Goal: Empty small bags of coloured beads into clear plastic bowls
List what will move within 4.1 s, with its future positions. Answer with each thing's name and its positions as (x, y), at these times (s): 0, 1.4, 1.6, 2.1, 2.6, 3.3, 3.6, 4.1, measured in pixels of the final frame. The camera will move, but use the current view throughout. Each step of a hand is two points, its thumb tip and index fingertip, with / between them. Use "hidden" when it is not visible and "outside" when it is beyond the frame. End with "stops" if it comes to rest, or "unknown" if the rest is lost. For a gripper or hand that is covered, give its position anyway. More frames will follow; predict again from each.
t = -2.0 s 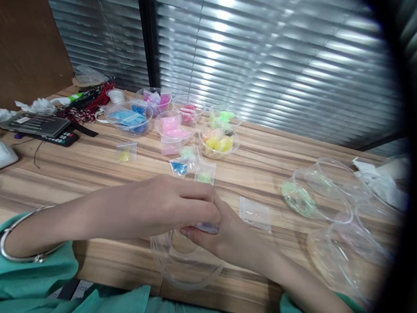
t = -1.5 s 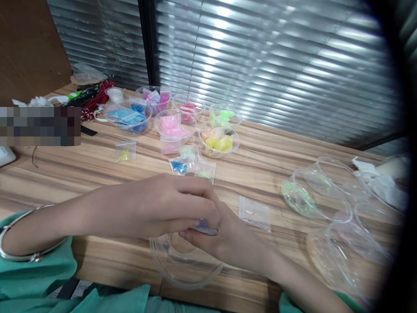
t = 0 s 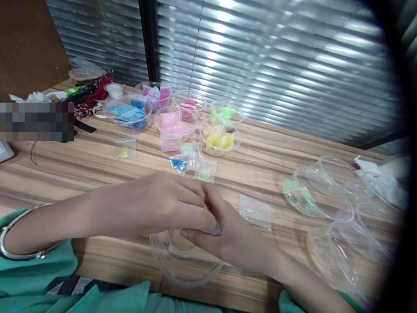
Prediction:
small bag of purple beads: (214, 230) (185, 209) (188, 212) (191, 210) (195, 212) (201, 215) stops
left hand: (196, 217)/(207, 238) (174, 193)/(175, 212) (175, 193)/(180, 210) (178, 188)/(188, 206) unknown
right hand: (183, 234)/(182, 199) (197, 242)/(179, 257) (203, 238)/(180, 251) (205, 253)/(206, 267) (242, 211)/(240, 224) (221, 197)/(219, 198) (224, 194)/(222, 199) (222, 198)/(217, 197)

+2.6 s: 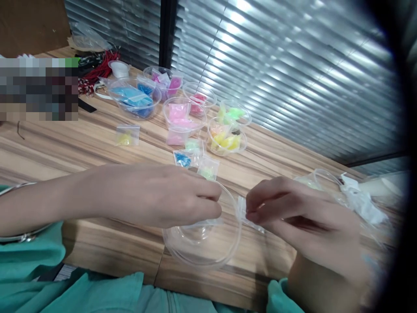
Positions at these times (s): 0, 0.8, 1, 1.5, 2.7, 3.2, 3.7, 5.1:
small bag of purple beads: (210, 213) (213, 216) (215, 215) (214, 217) (216, 222) (213, 209) (210, 203) hidden
right hand: (256, 216)/(257, 230) (233, 200)/(236, 202) (237, 197)/(241, 203) (234, 200)/(236, 200) (234, 214)/(233, 209) (231, 205)/(227, 206) (235, 212)/(219, 201) (197, 241)/(178, 237)

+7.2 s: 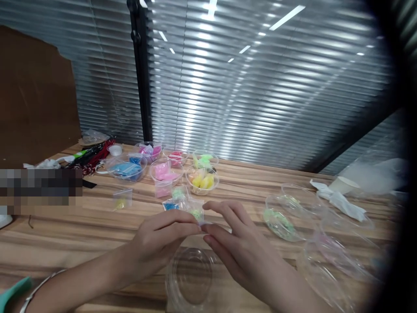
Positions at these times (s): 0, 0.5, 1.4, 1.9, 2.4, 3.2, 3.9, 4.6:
small bag of purple beads: (202, 229) (175, 240) (135, 188) (142, 203) (163, 250) (163, 258) (158, 258) (157, 224)
empty clear plastic bowl: (197, 276) (197, 276) (200, 245) (205, 228) (207, 222) (181, 218) (159, 219) (210, 168)
left hand: (185, 231)/(202, 234) (159, 232)/(170, 239) (126, 183)/(126, 180) (133, 199)/(137, 192) (151, 235)/(163, 235) (159, 239)/(167, 238) (157, 229)/(148, 223) (146, 221)/(144, 217)
right hand: (211, 236)/(201, 234) (190, 251)/(177, 246) (225, 267)/(213, 270) (231, 257)/(223, 259) (241, 259)/(218, 255) (226, 263)/(203, 257) (191, 248)/(165, 275) (247, 206)/(225, 200)

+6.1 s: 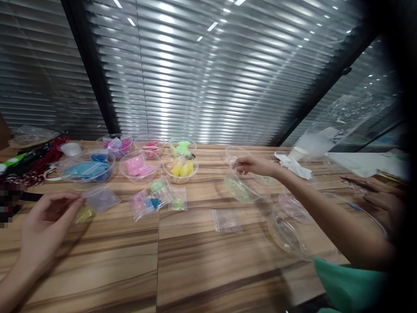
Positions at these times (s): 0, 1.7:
empty clear plastic bowl: (242, 162) (234, 158)
clear bowl with pale yellow beads: (268, 178) (225, 214)
left hand: (86, 201)/(77, 196) (86, 199)/(85, 190)
right hand: (234, 170)/(233, 169) (248, 242)/(235, 240)

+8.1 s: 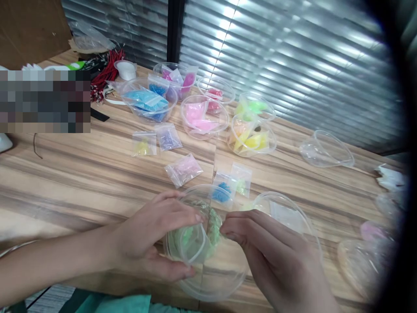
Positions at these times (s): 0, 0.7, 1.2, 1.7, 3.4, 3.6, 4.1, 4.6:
small bag of green beads: (189, 241) (187, 236) (181, 238) (183, 237) (188, 233) stops
left hand: (190, 271)/(208, 221) (186, 267)/(210, 214) (194, 274)/(209, 215) (193, 274)/(205, 214) (178, 269)/(193, 202) (176, 263)/(195, 203) (181, 270)/(195, 202) (185, 273)/(199, 203)
right hand: (245, 230)/(223, 237) (248, 254)/(220, 246) (211, 238)/(193, 243) (207, 241)/(194, 246) unknown

